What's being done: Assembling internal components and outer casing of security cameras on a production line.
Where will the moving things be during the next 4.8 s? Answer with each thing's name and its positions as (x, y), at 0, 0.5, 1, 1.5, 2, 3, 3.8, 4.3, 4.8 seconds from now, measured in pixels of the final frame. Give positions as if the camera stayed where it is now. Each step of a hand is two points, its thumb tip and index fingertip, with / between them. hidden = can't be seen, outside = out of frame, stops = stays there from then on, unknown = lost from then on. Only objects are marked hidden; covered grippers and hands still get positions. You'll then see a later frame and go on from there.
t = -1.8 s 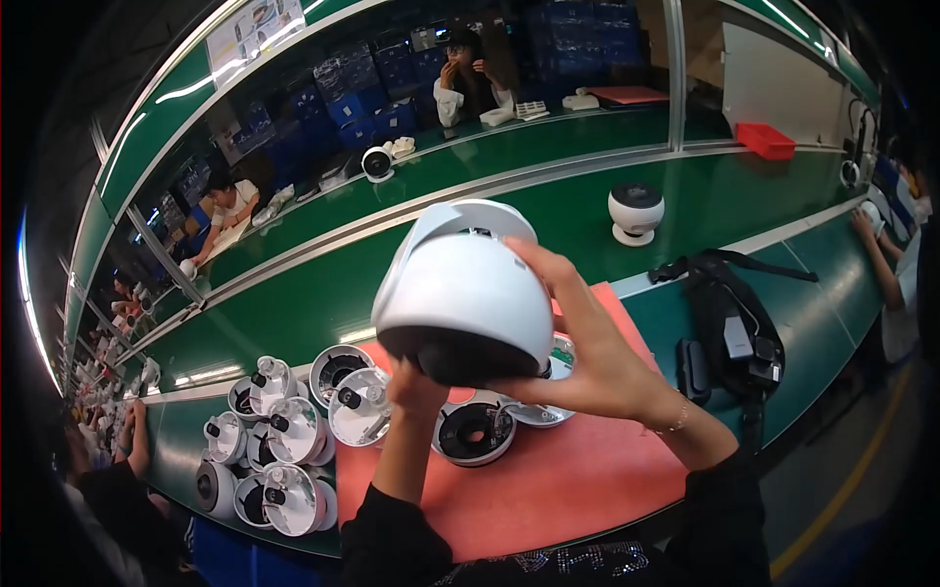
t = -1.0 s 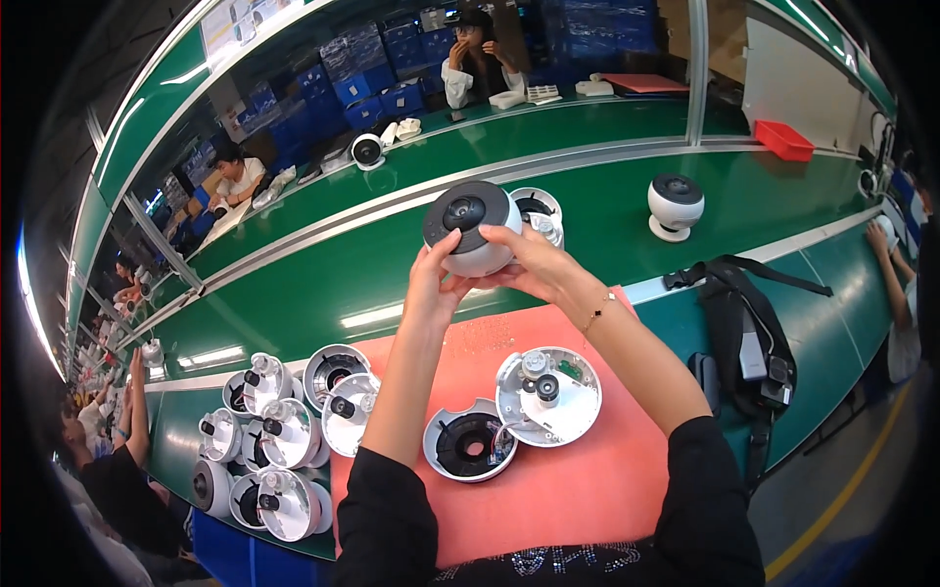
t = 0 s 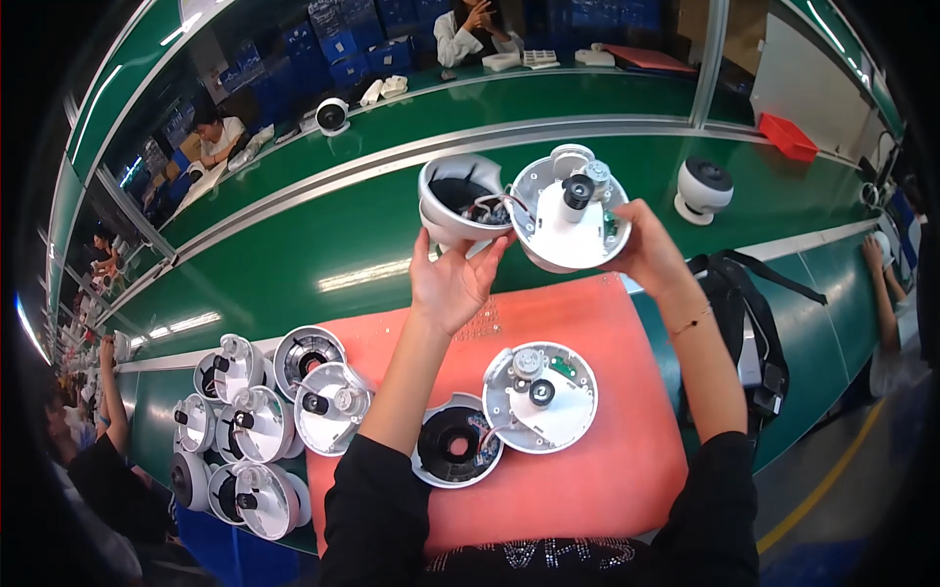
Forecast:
white dome security camera with black face: (534, 210) (656, 209) stops
white dome security camera with black face: (536, 208) (570, 288) (605, 283) (616, 291) (610, 296) (618, 268) (490, 199) (464, 196) (485, 190)
left hand: (424, 228)/(486, 220) (474, 244)/(528, 250) (586, 251)/(571, 250) (596, 297)/(577, 289) (595, 280)/(549, 297) (614, 284)/(603, 232) (446, 255)/(438, 189) (418, 176)/(456, 157) (422, 175)/(465, 149)
right hand: (618, 205)/(597, 211) (648, 288)/(627, 291) (635, 307)/(647, 274) (655, 276)/(653, 281) (647, 261)/(655, 291) (640, 243)/(645, 236) (525, 273)/(559, 158) (481, 271)/(532, 164) (489, 258)/(546, 161)

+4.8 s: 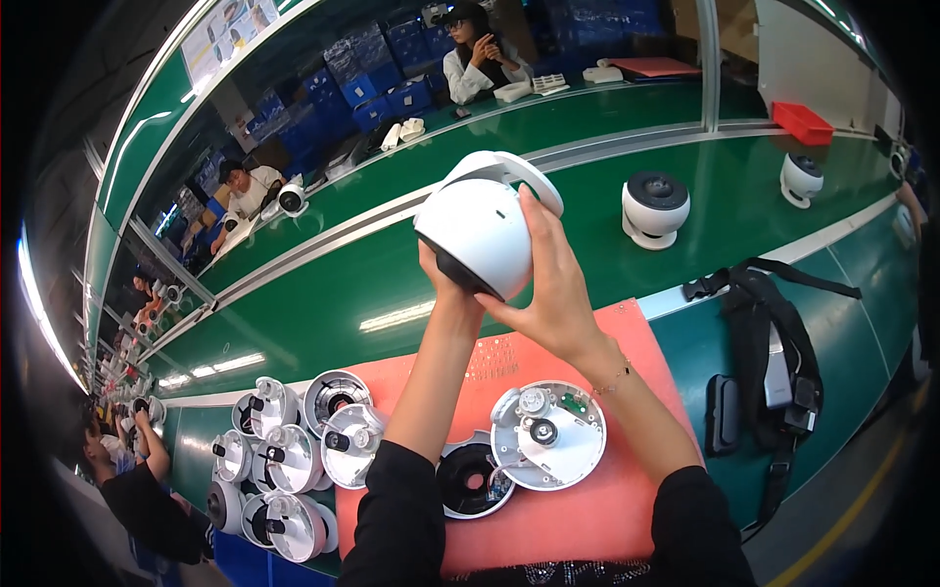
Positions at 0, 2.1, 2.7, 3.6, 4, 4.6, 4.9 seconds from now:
white dome security camera with black face: (480, 229) (563, 297) stops
white dome security camera with black face: (532, 443) (536, 469) (555, 470) (551, 470) (559, 470) stops
left hand: (420, 220)/(462, 188) (431, 480)/(439, 446) (492, 553)/(503, 508) (497, 555)/(494, 517) (502, 551)/(495, 516) (496, 546)/(498, 515) (494, 544)/(496, 515)
right hand: (487, 298)/(526, 192) (544, 567)/(523, 514) (573, 570)/(578, 512) (562, 565)/(560, 516) (569, 550)/(575, 502) (556, 569)/(567, 518) (553, 563)/(557, 521)

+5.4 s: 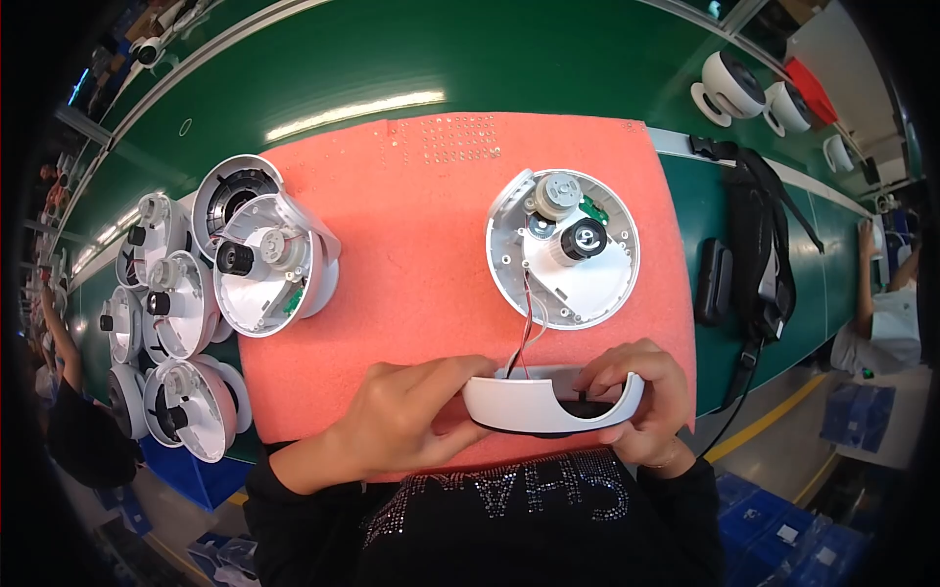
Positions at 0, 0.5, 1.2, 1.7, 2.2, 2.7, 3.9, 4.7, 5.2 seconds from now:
white dome security camera with black face: (560, 304) (559, 304) (557, 302) (563, 298) (572, 298) (563, 303) (570, 299) (579, 294) (582, 286)
left hand: (481, 415)/(489, 369) (487, 419)/(513, 352) (491, 413)/(475, 361) (504, 392)/(479, 323) (518, 329)/(510, 296) (492, 364)/(490, 337) (488, 380)/(511, 339) (535, 389)/(509, 331) (538, 357)/(507, 299)
right hand: (586, 439)/(602, 375) (574, 436)/(608, 357) (569, 432)/(590, 339) (567, 423)/(638, 295) (630, 367)/(637, 254) (583, 434)/(626, 377) (602, 443)/(628, 358) (631, 387)/(642, 273) (624, 376)/(650, 244)

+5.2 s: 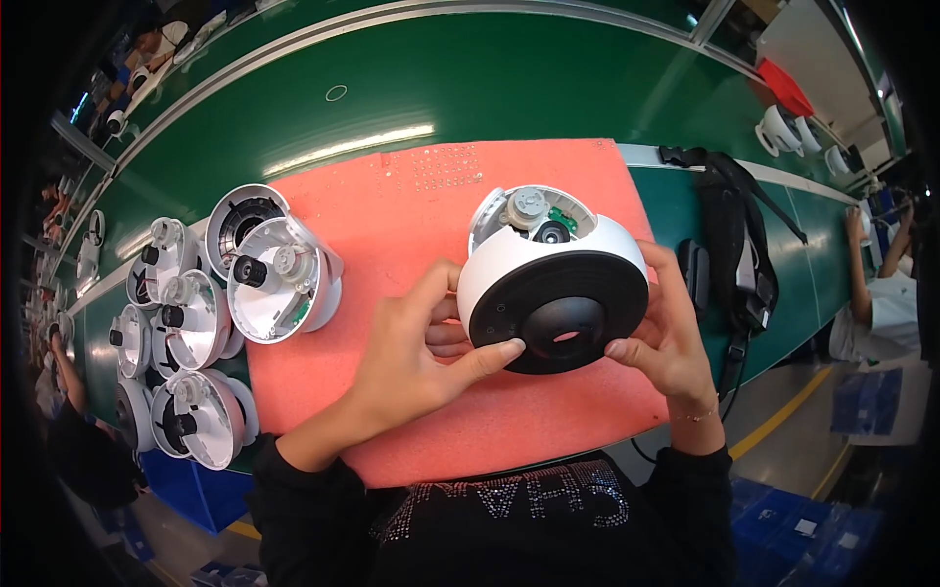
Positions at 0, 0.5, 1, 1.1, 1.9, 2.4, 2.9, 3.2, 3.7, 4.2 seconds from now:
white dome security camera with black face: (552, 283) (556, 252) (560, 279) (563, 275) (542, 247) (545, 250) (545, 248) (542, 248) stops
left hand: (517, 347)/(487, 299) (525, 253)/(520, 268) (540, 373)/(509, 319) (545, 353)/(518, 300) (505, 263)/(452, 297) (517, 271)/(455, 297) (511, 271)/(453, 296) (513, 269)/(451, 294) (512, 271)/(449, 298) (521, 277)/(513, 247)
right hand: (597, 360)/(616, 244) (630, 238)/(592, 204) (629, 366)/(633, 264) (617, 306)/(620, 224) (555, 178)/(578, 206) (557, 197)/(583, 192) (571, 283)/(543, 226) (570, 285)/(545, 227) (568, 294)/(525, 253) (552, 224)/(551, 187)

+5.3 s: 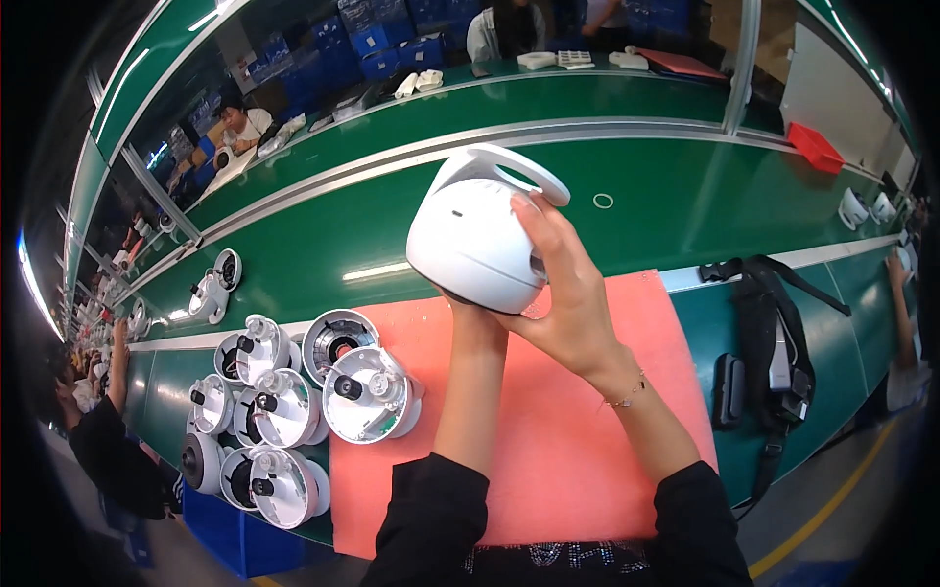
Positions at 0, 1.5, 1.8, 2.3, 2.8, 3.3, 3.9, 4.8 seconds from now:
white dome security camera with black face: (482, 238) (590, 244) (588, 243) (583, 247) (558, 219) (570, 214) (728, 209) (728, 209)
white dome security camera with black face: (364, 382) (364, 382) (364, 382) (364, 382) (364, 382) (366, 378) (429, 385) (521, 489)
left hand: (425, 222)/(473, 179) (541, 207)/(556, 197) (552, 233)/(554, 200) (558, 239)/(520, 178) (601, 318)/(557, 232) (392, 443)/(365, 425) (330, 402)/(356, 379) (461, 495)/(457, 481)
right hand: (500, 309)/(522, 202) (648, 198)/(606, 204) (641, 202)/(590, 208) (641, 211)/(599, 218) (602, 208)/(606, 208) (565, 218)/(597, 169) (533, 346)/(518, 350) (565, 498)/(550, 438)

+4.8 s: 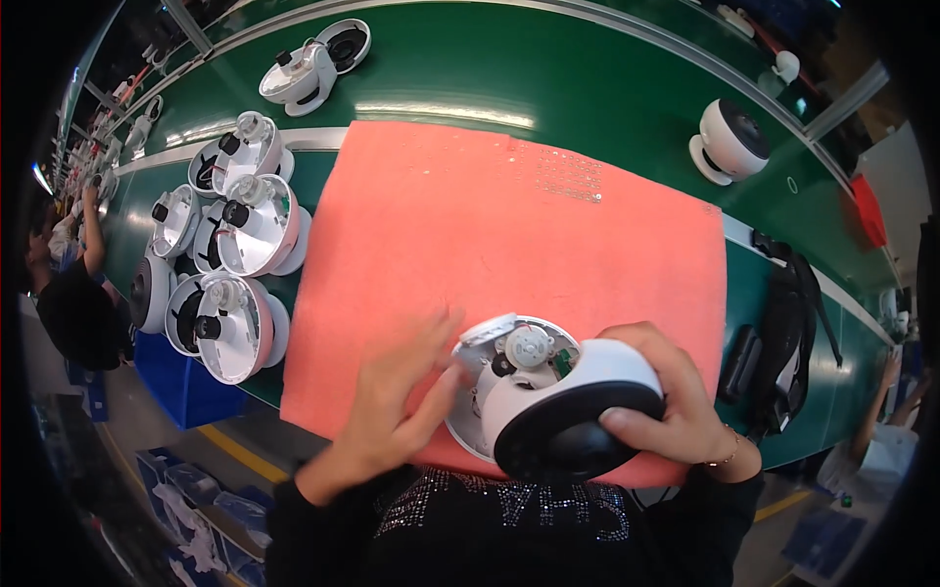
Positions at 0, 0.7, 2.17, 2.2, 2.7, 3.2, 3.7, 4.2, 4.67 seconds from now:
white dome security camera with black face: (551, 399) (521, 398) (504, 242) (505, 218) (490, 53) (486, 69) (546, 91) (595, 110) (674, 138)
open white dome security camera: (308, 72) (308, 72) (308, 72) (308, 72) (308, 72) (308, 72) (308, 72) (308, 72) (500, 64)
left hand: (457, 384)/(454, 363) (485, 443)/(415, 419) (479, 325)/(445, 176) (473, 293)/(441, 147) (399, 71)/(454, 41) (446, 45)/(493, 29) (468, 31)/(507, 38) (539, 37)/(577, 50) (496, 81)/(486, 85)
right hand: (598, 424)/(599, 341) (547, 355)/(579, 335) (509, 286)/(561, 136) (507, 252)/(562, 97) (544, 140)/(626, 14) (519, 152)/(609, 40) (533, 147)/(618, 81) (599, 137)/(668, 95) (725, 140)/(693, 127)

